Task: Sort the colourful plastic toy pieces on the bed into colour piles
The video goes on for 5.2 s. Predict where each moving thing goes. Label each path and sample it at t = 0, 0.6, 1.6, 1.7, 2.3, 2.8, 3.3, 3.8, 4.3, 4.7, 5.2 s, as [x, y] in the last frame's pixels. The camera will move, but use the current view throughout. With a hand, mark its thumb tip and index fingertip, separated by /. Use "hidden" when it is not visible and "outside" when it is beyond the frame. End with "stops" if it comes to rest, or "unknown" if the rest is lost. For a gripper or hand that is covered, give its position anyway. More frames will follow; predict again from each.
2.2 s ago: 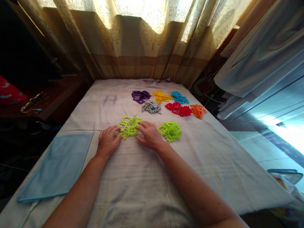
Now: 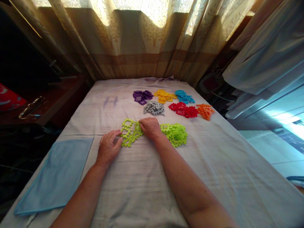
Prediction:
lime green square piece: hidden [141, 128] [140, 126] [142, 126] [170, 127] hidden hidden hidden hidden hidden hidden
lime green triangle piece: hidden hidden [136, 135] [136, 135] [136, 135] [136, 135] [145, 129] [162, 126] hidden hidden hidden
lime green triangle piece: hidden hidden hidden hidden [126, 144] [126, 144] [126, 144] [126, 144] [126, 144] [124, 143] [161, 126]
right hand: [140, 124]/[140, 125] [173, 119]/[170, 119] [145, 130]/[144, 129] [145, 129]/[144, 129] [176, 124]/[174, 124] [147, 132]/[144, 128] [151, 131]/[149, 127] [167, 123]/[166, 118] [129, 147]/[128, 140] [126, 148]/[126, 139] [164, 130]/[165, 124]

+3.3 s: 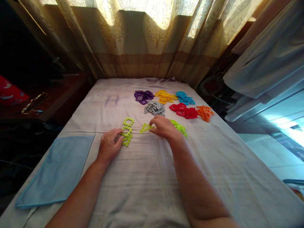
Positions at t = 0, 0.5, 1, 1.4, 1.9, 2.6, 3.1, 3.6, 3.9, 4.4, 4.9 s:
lime green square frame piece: [128, 122] [128, 122] [128, 122] [128, 122] [128, 122] [128, 122] [128, 122] [128, 122] [128, 122] [153, 123] [173, 122]
lime green square frame piece: [127, 132] [127, 132] [127, 132] [127, 132] [127, 132] [132, 137] [164, 124] hidden hidden hidden hidden
lime green triangle piece: [146, 128] [163, 125] hidden hidden hidden hidden hidden hidden hidden hidden hidden
lime green triangle piece: [126, 142] [126, 142] [126, 142] [125, 141] [162, 126] hidden hidden hidden hidden hidden hidden
left hand: [122, 137]/[123, 132] [122, 137]/[123, 132] [119, 135]/[122, 132] [119, 135]/[122, 131] [120, 136]/[123, 132] [125, 139]/[128, 135] [123, 138]/[126, 134] [122, 136]/[124, 134] [119, 135]/[122, 133] stops
right hand: [151, 130]/[150, 126] [167, 123]/[166, 118] [130, 145]/[129, 138] [127, 146]/[127, 137] [164, 129]/[165, 124] [134, 141]/[132, 134] [165, 128]/[163, 120] [148, 124]/[146, 118] [128, 127]/[130, 121] [152, 127]/[153, 125] [154, 128]/[155, 128]

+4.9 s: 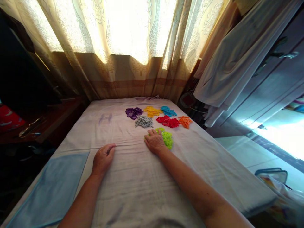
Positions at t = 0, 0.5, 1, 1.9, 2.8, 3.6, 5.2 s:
bunch of orange toy pieces: [185, 122] [185, 122] [185, 122] [185, 122] [185, 122] [185, 119] [137, 119]
left hand: [113, 148]/[116, 146] [112, 148]/[115, 146] [120, 150]/[122, 149] [178, 174]/[189, 175] [169, 175]/[175, 174] [134, 151]/[134, 139] [137, 149]/[130, 133]
right hand: [144, 139]/[146, 139] [143, 148]/[142, 143] [141, 142]/[141, 142] [139, 132]/[140, 132] [141, 132]/[141, 132] [177, 118]/[177, 116] unknown

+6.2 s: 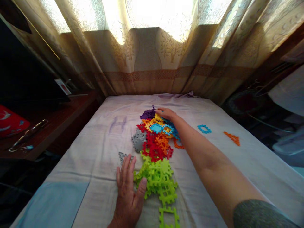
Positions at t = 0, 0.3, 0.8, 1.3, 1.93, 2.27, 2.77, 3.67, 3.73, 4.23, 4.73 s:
bunch of purple toy pieces: [140, 119] [135, 119] [133, 122] [133, 122] [133, 122] [133, 122] [133, 122] [141, 118] [140, 120] [131, 124] hidden
heap of multicoloured toy pieces: hidden hidden [154, 153] [150, 155] [147, 151] [151, 143] [149, 142] [140, 160] [140, 159] [144, 152] [146, 156]
left hand: [139, 179]/[135, 160] [140, 177]/[134, 159] [143, 177]/[137, 158] [144, 174]/[136, 155] [152, 181]/[150, 159] [145, 138]/[139, 123] [143, 127]/[138, 121] [127, 213]/[122, 162] [129, 210]/[123, 162] [133, 162]/[119, 139] [131, 157]/[119, 135]

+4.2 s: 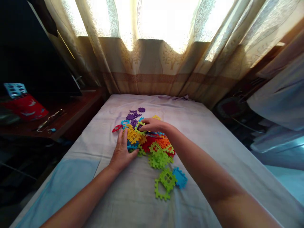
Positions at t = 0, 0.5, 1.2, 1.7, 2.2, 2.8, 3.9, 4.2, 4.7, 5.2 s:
heap of multicoloured toy pieces: [145, 139] [147, 143] [141, 140] [142, 138] [139, 141] [141, 144] [129, 132] stops
solid purple square tile: hidden [145, 177] [145, 177] [145, 177] [145, 177] [145, 177] [139, 147] stops
left hand: [136, 147]/[126, 128] [134, 143]/[125, 126] [137, 144]/[138, 136] [141, 115]/[137, 113] [142, 120]/[142, 118] [131, 152]/[125, 137] [121, 162]/[114, 146] [122, 140]/[115, 128] [108, 124]/[107, 122] [114, 112]/[115, 115]
right hand: [140, 129]/[138, 127] [167, 191]/[168, 155] [153, 124]/[151, 115] [148, 116]/[152, 113] [139, 121]/[137, 115] [160, 160]/[167, 144] [140, 141]/[146, 129] [141, 127]/[143, 120] [137, 108]/[137, 110] [147, 111]/[146, 112]

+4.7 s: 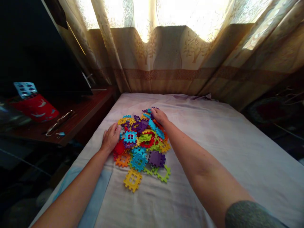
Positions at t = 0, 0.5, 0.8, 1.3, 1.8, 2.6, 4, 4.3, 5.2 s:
heap of multicoloured toy pieces: [142, 139] [143, 139] [157, 142] [177, 146] [177, 146] [193, 154] [192, 158] stops
solid purple square tile: [157, 159] [157, 159] [157, 159] [157, 159] [157, 159] [157, 159] [209, 176] [215, 182] [181, 212]
left hand: [119, 127]/[118, 124] [126, 114]/[127, 116] [147, 114]/[148, 117] [158, 106]/[156, 106] [163, 110]/[162, 111] [165, 145]/[160, 136] [154, 194]/[151, 174] [156, 196]/[155, 177] [173, 216]/[172, 192]
right hand: [152, 109]/[151, 111] [163, 113]/[160, 114] [168, 116]/[164, 116] [201, 118]/[192, 120] [208, 117]/[197, 121] [225, 161]/[216, 152] [211, 185]/[211, 172] [216, 196]/[215, 177] [213, 190]/[209, 174]

